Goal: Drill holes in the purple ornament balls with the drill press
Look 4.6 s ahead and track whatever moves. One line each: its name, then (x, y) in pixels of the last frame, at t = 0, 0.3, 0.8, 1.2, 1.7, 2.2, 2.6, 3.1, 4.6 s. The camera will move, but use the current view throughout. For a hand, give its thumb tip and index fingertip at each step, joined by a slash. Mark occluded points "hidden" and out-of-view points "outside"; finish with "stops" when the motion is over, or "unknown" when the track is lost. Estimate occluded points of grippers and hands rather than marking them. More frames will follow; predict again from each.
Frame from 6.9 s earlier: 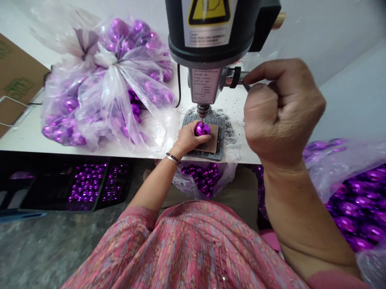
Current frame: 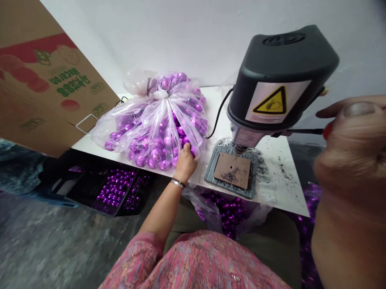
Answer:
purple ornament ball: hidden hidden (205, 160) (195, 169) (219, 163) (225, 161) (230, 161) (233, 162) (235, 161)
drill press lever with red knob: hidden (311, 131) (311, 133) (312, 133) (313, 134) (314, 136) (318, 138) (313, 135) (292, 151)
left hand: (193, 155)/(190, 145) (184, 158)/(179, 145) (206, 161)/(199, 150) (200, 176)/(189, 160) (227, 171)/(219, 155) (230, 168)/(227, 154) (231, 169)/(233, 155) (239, 167)/(234, 154) (240, 170)/(236, 156)

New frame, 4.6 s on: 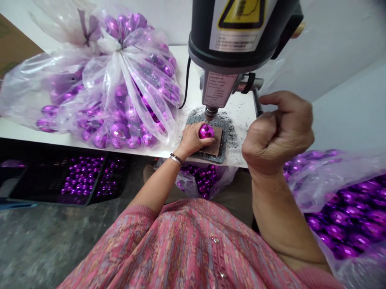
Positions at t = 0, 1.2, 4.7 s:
drill press lever with red knob: (258, 106) (278, 78) (279, 78)
left hand: (212, 140)/(208, 127) (211, 175)/(209, 152) (210, 141)/(207, 127)
right hand: (267, 118)/(257, 100) (340, 11)/(284, 36) (327, 16)/(280, 27)

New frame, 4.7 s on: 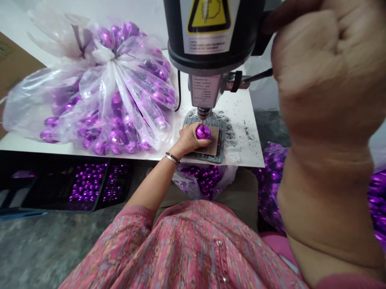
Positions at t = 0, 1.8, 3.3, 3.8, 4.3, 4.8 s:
purple ornament ball: hidden hidden (193, 132) (200, 133) stops
left hand: (208, 142)/(204, 127) (155, 130)/(161, 123) (198, 136)/(196, 129) (201, 140)/(200, 124) (206, 138)/(202, 124) (205, 137)/(204, 126)

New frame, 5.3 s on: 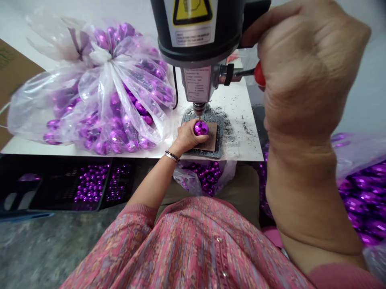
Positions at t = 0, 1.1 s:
drill press lever with red knob: (251, 73) (234, 104)
right hand: (276, 21)/(236, 42) (241, 119)/(235, 94)

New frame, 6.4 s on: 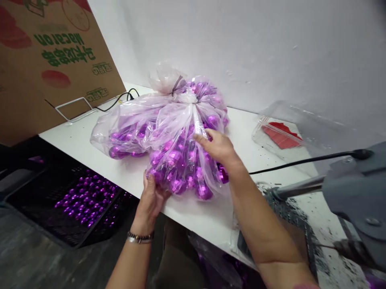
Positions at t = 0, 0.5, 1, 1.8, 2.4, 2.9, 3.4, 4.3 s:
purple ornament ball: hidden hidden hidden hidden (280, 280) (287, 244) (276, 226) (284, 228)
knotted plastic bag of purple balls: (170, 140) (172, 146) (171, 152) (176, 153) (179, 150) stops
right hand: (199, 132)/(205, 135) (188, 188)/(194, 178) (179, 225)/(188, 208) (193, 245)/(198, 221) outside/(277, 250) outside outside (293, 237)/(286, 220)

